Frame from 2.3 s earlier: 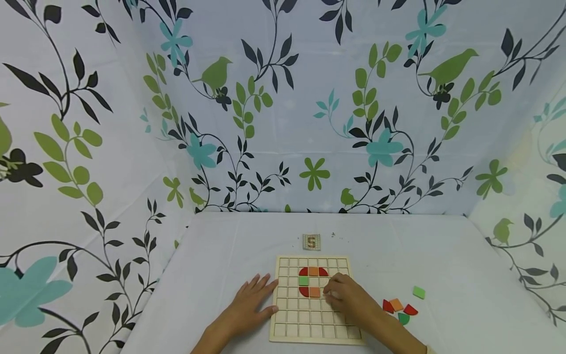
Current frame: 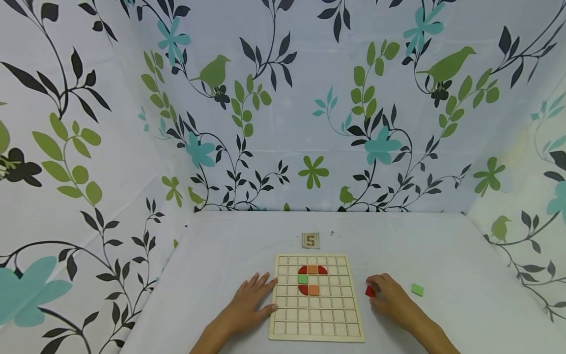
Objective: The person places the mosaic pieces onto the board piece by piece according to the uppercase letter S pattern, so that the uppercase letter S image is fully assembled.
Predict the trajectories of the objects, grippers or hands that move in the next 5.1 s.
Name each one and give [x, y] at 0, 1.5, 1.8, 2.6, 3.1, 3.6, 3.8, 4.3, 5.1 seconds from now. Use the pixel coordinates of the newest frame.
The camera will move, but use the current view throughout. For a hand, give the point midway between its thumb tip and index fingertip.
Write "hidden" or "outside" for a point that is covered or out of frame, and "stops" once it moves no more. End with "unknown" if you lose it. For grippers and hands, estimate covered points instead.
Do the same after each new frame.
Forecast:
red quarter-circle mosaic tile: [370, 292] [325, 289] stops
orange square mosaic tile: [394, 299] [394, 299] [394, 299] [394, 299] [394, 299] [394, 299] [394, 299] [394, 299] [384, 289]
right hand: [362, 291] [317, 290] [318, 291] [317, 293] [321, 293] [380, 293] [398, 303] [398, 303] [374, 289]

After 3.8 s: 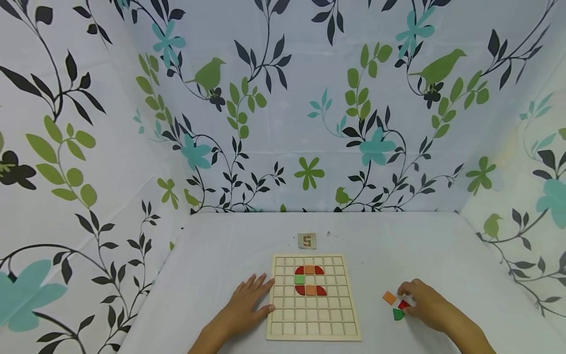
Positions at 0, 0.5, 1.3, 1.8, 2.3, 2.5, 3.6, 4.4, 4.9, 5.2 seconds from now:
orange square mosaic tile: [389, 298] [389, 298] [379, 288] [363, 279] [332, 289] [325, 295] [321, 302] stops
red quarter-circle mosaic tile: [404, 305] [402, 302] hidden hidden [402, 303] [402, 303] [402, 303] [402, 303] [399, 297] [405, 292]
right hand: [394, 302] [394, 302] [370, 288] [355, 279] [324, 288] [318, 299] [316, 306] [389, 297] [394, 299] [402, 297]

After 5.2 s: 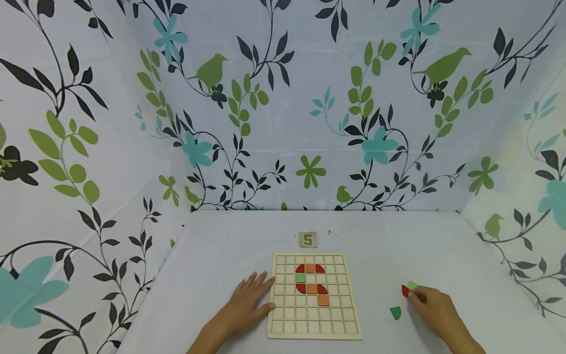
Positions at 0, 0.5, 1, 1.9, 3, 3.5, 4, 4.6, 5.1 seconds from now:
red quarter-circle mosaic tile: [406, 291] [410, 297] [409, 298] [376, 283] [323, 312] stops
right hand: [403, 296] [399, 297] [400, 298] [366, 285] [317, 315] [317, 314] [330, 304] [405, 278] [406, 283]

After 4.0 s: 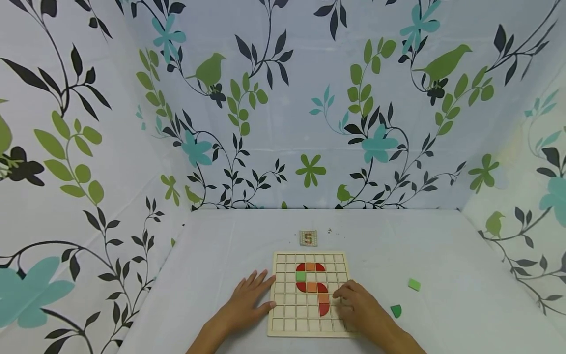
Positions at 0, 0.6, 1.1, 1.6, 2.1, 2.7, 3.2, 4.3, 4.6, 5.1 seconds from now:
light green square mosaic tile: [414, 284] [414, 284] [414, 283] [410, 279] [385, 270] [331, 285] [314, 306] stops
right hand: [331, 302] [406, 276] [406, 280] [401, 277] [376, 270] [322, 285] [305, 312] [305, 314] [307, 317] [348, 296]

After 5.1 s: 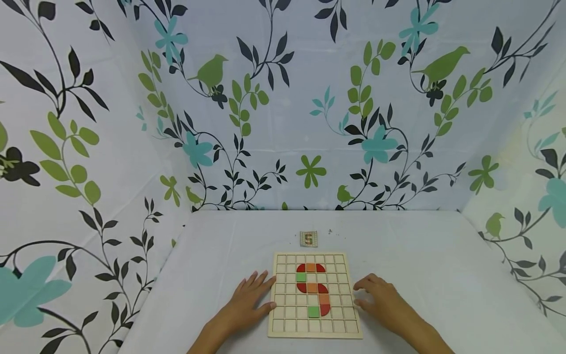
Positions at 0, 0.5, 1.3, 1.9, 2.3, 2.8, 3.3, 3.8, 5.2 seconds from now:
dark green quarter-circle mosaic tile: [396, 308] [396, 305] [384, 300] [378, 290] [366, 284] [332, 285] [301, 303] [298, 309] [302, 311]
right hand: [348, 297] [383, 308] [373, 302] [368, 294] [358, 286] [323, 287] [293, 306] [289, 313] [294, 313]

